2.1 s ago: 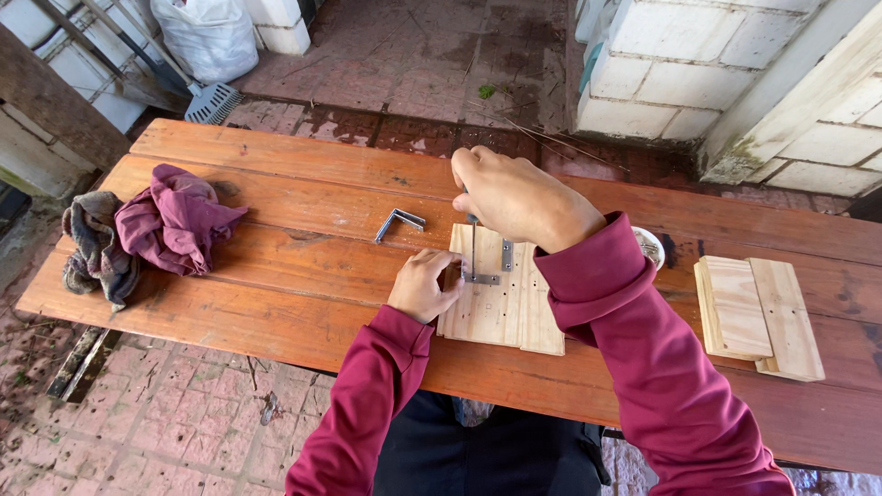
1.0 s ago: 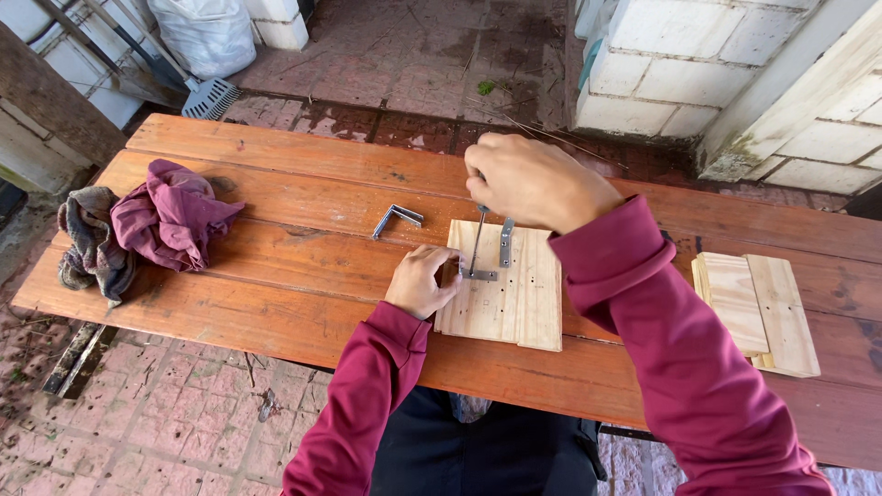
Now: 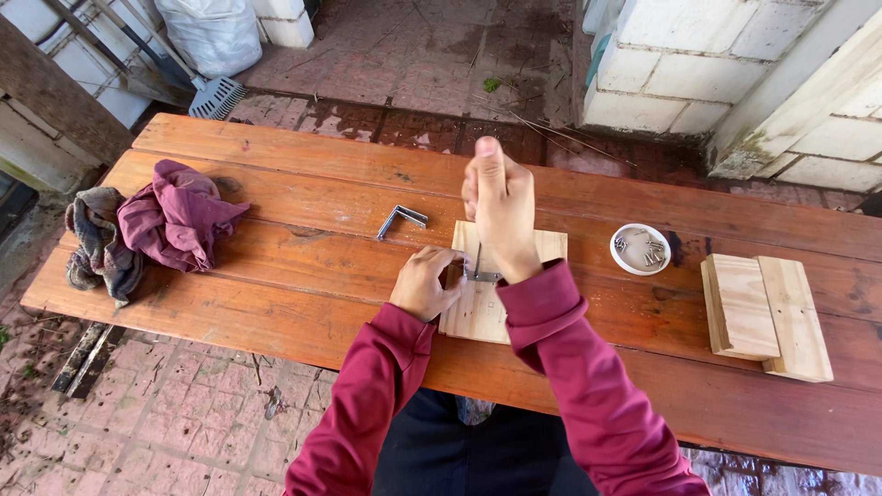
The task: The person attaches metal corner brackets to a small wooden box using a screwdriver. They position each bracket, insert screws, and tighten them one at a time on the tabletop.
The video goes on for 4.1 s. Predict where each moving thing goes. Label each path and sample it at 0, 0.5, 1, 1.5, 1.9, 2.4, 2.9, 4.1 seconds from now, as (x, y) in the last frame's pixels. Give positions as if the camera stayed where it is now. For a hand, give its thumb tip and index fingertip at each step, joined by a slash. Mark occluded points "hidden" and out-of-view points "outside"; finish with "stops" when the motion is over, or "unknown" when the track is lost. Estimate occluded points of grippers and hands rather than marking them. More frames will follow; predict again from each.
green and black screwdriver: (480, 245) (469, 230) (476, 252) (506, 229) (503, 215) (495, 215) (484, 211) (492, 207)
right hand: (490, 138)/(472, 190) (446, 188)/(451, 225) (483, 161)/(468, 193) (521, 178)/(504, 198) (513, 149)/(515, 181) (510, 140)/(502, 172) (485, 131)/(474, 165) (504, 125)/(490, 163)

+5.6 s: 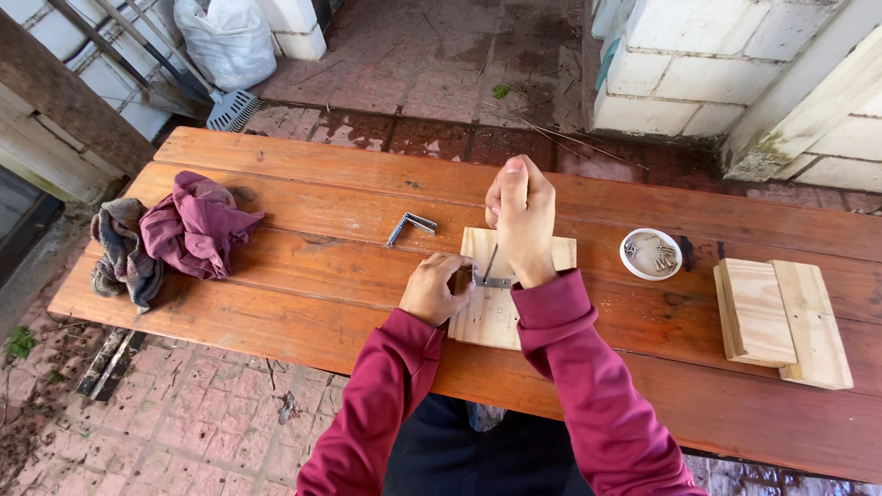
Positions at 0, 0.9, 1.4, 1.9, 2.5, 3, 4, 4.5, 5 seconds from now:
green and black screwdriver: (496, 245) (586, 267) (626, 325) (629, 323) (625, 316) (601, 262) stops
small metal screw: hidden hidden hidden hidden hidden hidden hidden (521, 252) (509, 277)
right hand: (517, 162)/(499, 195) (616, 250)/(612, 250) (589, 346)/(609, 344) (598, 342)/(617, 335) (594, 337)/(603, 333) (633, 312)/(636, 318) (654, 260)/(656, 263) (528, 258)/(522, 253) (516, 276)/(512, 273)

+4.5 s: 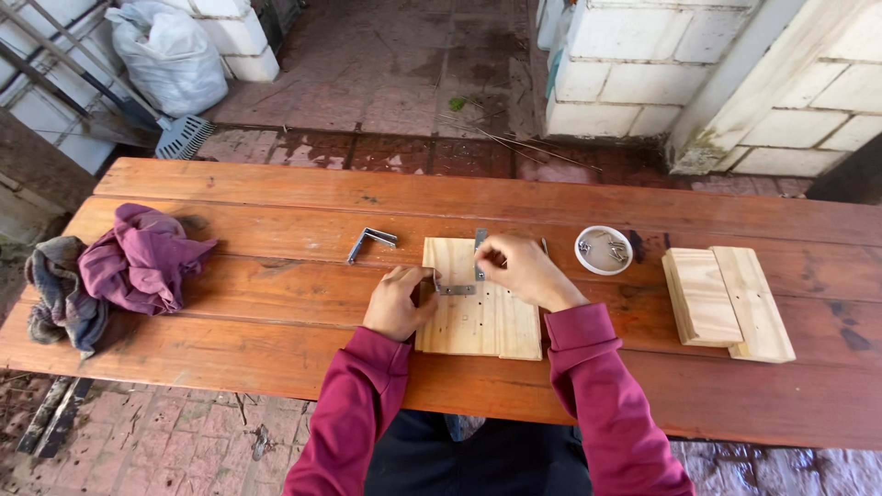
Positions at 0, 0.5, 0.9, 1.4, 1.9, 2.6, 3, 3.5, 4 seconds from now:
small metal screw: (478, 258) (470, 283) (465, 287) stops
right hand: (484, 263)/(478, 258) (475, 282)/(471, 279) (472, 290)/(471, 289) (472, 293)/(471, 289) (468, 293)/(471, 282) (471, 290)/(466, 280) (470, 292)/(471, 287) (468, 286)/(468, 283) (557, 320)/(572, 302)

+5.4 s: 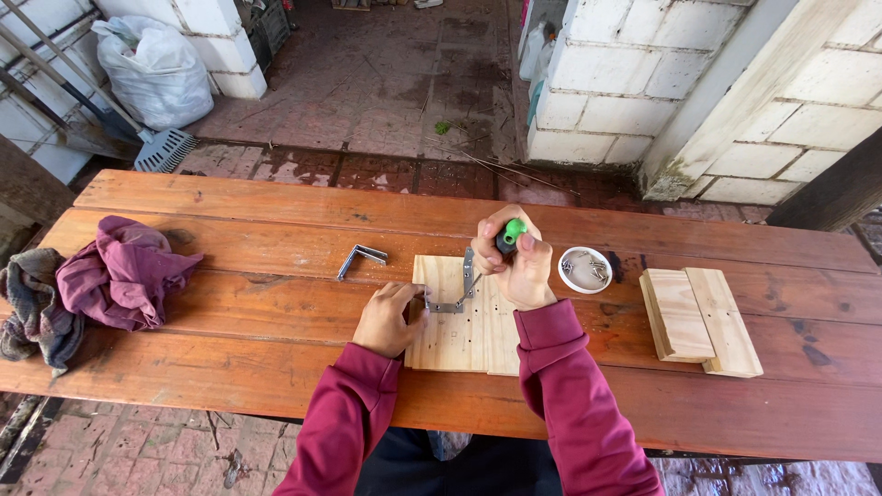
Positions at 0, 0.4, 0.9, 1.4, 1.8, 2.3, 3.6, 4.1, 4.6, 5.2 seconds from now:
green and black screwdriver: (496, 254) (490, 250) (470, 261) (475, 261) (467, 255) (460, 261) (472, 256) (462, 262) (470, 264) (474, 262)
left hand: (426, 313)/(427, 291) (426, 313)/(426, 291) (454, 312)/(457, 288) (465, 303)/(462, 297) stops
right hand: (523, 233)/(490, 232) (518, 220)/(477, 224) (467, 242)/(455, 232) (459, 238)/(496, 235) (464, 228)/(467, 225) (429, 226)/(478, 242) (461, 213)/(453, 245) (445, 194)/(436, 230) (462, 208)/(454, 247) (473, 202)/(474, 240)

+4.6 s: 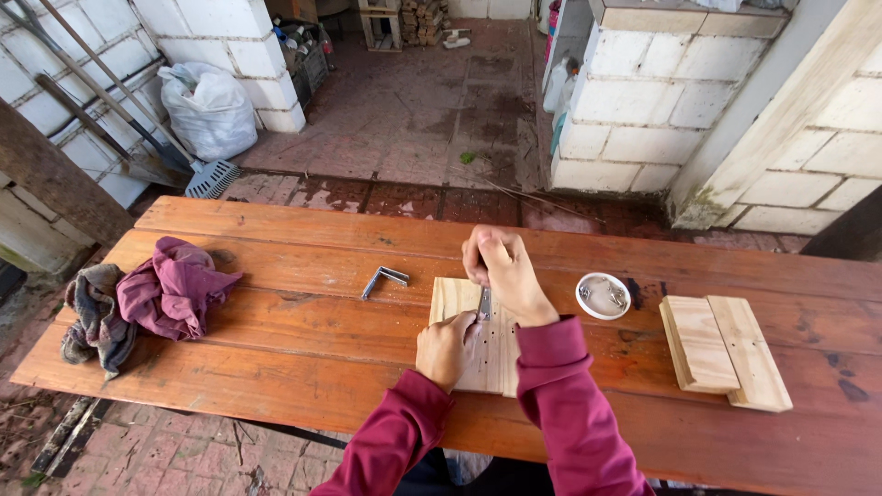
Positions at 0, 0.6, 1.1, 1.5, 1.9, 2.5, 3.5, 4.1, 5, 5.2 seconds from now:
right hand: (478, 233)/(471, 269) (489, 228)/(489, 263) (492, 229)/(479, 259) (506, 234)/(474, 245) (506, 235)/(490, 258) (474, 259)/(472, 256) (475, 220)/(452, 232) (444, 227)/(449, 272) (477, 215)/(466, 249) (471, 223)/(467, 236)

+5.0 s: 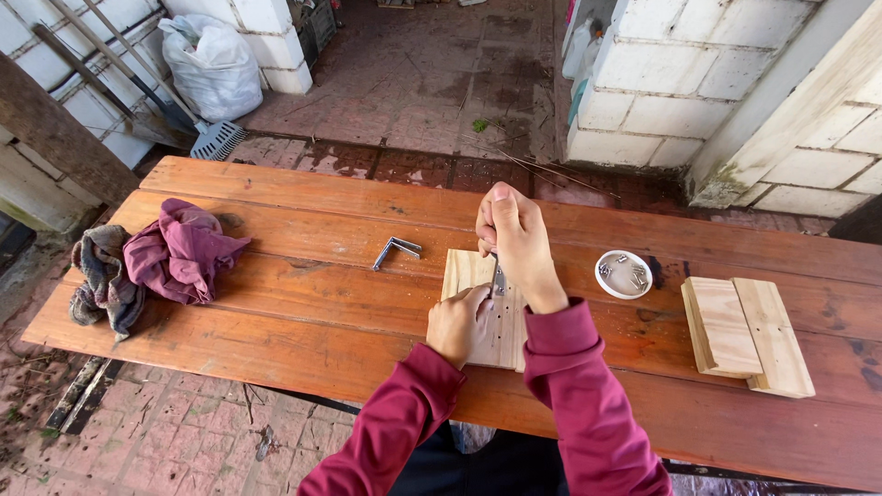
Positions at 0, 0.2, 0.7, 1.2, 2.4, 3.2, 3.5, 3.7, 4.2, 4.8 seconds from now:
green and black screwdriver: (496, 256) (501, 246) (507, 246) (514, 251) (527, 256) (506, 261) (480, 248) (478, 250) (485, 245) (563, 264)
left hand: (490, 303)/(489, 295) (488, 304)/(488, 292) (485, 307)/(490, 293) (483, 306)/(492, 290) (457, 307)/(462, 286) stops
right hand: (503, 185)/(489, 221) (497, 192)/(491, 207) (511, 198)/(506, 208) (545, 194)/(514, 234) (577, 219)/(546, 226) (538, 227)/(506, 238) (486, 205)/(466, 233) (478, 206)/(467, 233) (484, 213)/(467, 232) (616, 244)/(584, 257)

